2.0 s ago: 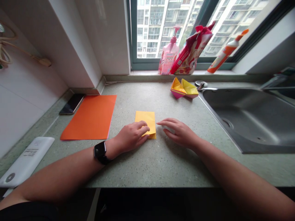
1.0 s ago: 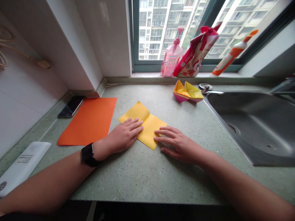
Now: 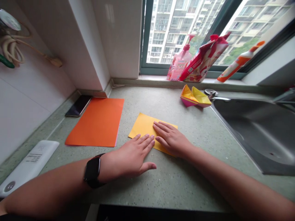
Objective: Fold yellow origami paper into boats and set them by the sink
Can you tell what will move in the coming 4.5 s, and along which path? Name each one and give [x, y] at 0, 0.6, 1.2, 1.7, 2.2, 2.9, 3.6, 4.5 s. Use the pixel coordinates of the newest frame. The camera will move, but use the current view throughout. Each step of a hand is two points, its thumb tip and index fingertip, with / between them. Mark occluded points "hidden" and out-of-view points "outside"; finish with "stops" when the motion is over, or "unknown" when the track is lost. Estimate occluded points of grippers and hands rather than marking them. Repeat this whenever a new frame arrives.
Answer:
yellow origami paper: [151, 130] [154, 127] [148, 130] [156, 133] [159, 133] [156, 131] [152, 124] [159, 128]
left hand: [157, 167]/[155, 143] [156, 140]/[156, 125] [143, 117]/[141, 107] [152, 139]/[153, 125] [159, 152]/[159, 141] [158, 147]/[158, 146] [153, 139]/[159, 139] [155, 145]/[155, 144]
right hand: [155, 137]/[151, 126] [152, 140]/[151, 123] [150, 140]/[151, 124] [157, 134]/[158, 120] [173, 132]/[162, 128] [165, 144]/[158, 132] [166, 144]/[159, 137] [174, 136]/[170, 137]

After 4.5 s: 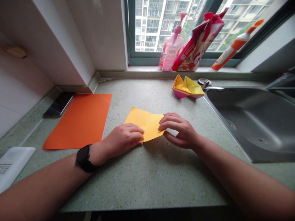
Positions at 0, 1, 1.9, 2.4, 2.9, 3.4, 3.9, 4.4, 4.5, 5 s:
left hand: [143, 142]/[144, 141] [142, 145]/[140, 147] [142, 143]/[141, 145] [142, 143]/[142, 145] [143, 145]/[143, 147] [143, 146]/[144, 147] [143, 146]/[144, 147] [142, 145]/[144, 146] [143, 146]/[147, 144] [143, 148]/[149, 145]
right hand: [163, 132]/[158, 134] [156, 132]/[153, 129] [164, 139]/[158, 143] [165, 136]/[158, 139] [159, 133]/[158, 128] [154, 134]/[151, 131] [153, 135]/[150, 135] stops

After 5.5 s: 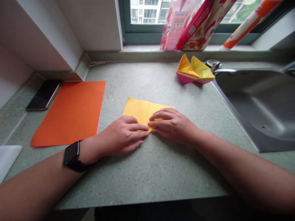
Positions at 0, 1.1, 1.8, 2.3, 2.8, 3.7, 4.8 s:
left hand: [143, 140]/[150, 136] [142, 138]/[150, 135] [142, 139]/[152, 136] [141, 142]/[142, 142] [140, 140]/[151, 137] stops

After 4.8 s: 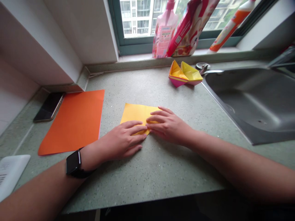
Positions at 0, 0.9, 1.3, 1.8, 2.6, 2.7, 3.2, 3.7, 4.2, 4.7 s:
yellow origami paper: [142, 118] [144, 117] [145, 116] [146, 116] [148, 117] [149, 117] [147, 117] [145, 119] stops
left hand: [141, 146]/[148, 138] [141, 147]/[147, 139] [143, 138]/[148, 133] [145, 134]/[148, 128] [146, 135]/[156, 126] [153, 139]/[159, 125] [144, 144]/[149, 132] [139, 148]/[146, 135] [135, 138]/[139, 135] [133, 145]/[139, 128]
right hand: [149, 129]/[146, 129] [157, 138]/[151, 133] [159, 134]/[154, 131] [164, 134]/[158, 130] [164, 130]/[159, 128] [164, 130]/[160, 129] [164, 128]/[162, 129] [154, 140]/[148, 130] [154, 136]/[146, 134] [155, 136]/[147, 134]

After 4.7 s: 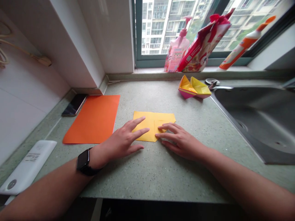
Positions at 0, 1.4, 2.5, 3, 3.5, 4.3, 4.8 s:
yellow origami paper: [153, 125] [149, 123] [147, 128] stops
left hand: [142, 146]/[149, 131] [134, 126]/[138, 128] [142, 133]/[140, 133] [144, 133]/[144, 130] [145, 130]/[147, 125] [143, 126]/[146, 124] [142, 124]/[145, 123]
right hand: [163, 141]/[155, 138] [159, 134]/[154, 136] [159, 154]/[146, 149] [157, 154]/[145, 146] [157, 152]/[145, 144] [159, 157]/[148, 151] [159, 157]/[147, 150]

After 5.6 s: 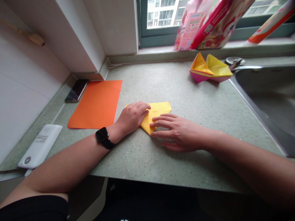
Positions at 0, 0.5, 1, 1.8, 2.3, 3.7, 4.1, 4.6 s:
left hand: [146, 111]/[149, 111] [145, 111]/[149, 110] [145, 115]/[149, 110] [141, 144]/[152, 134] [140, 143]/[152, 136] [138, 144]/[153, 136] [139, 144]/[152, 136] [138, 144]/[151, 134]
right hand: [162, 144]/[151, 139] [162, 145]/[148, 138] [161, 145]/[149, 138] [162, 138]/[150, 134] [161, 138]/[150, 134] [163, 142]/[151, 138] stops

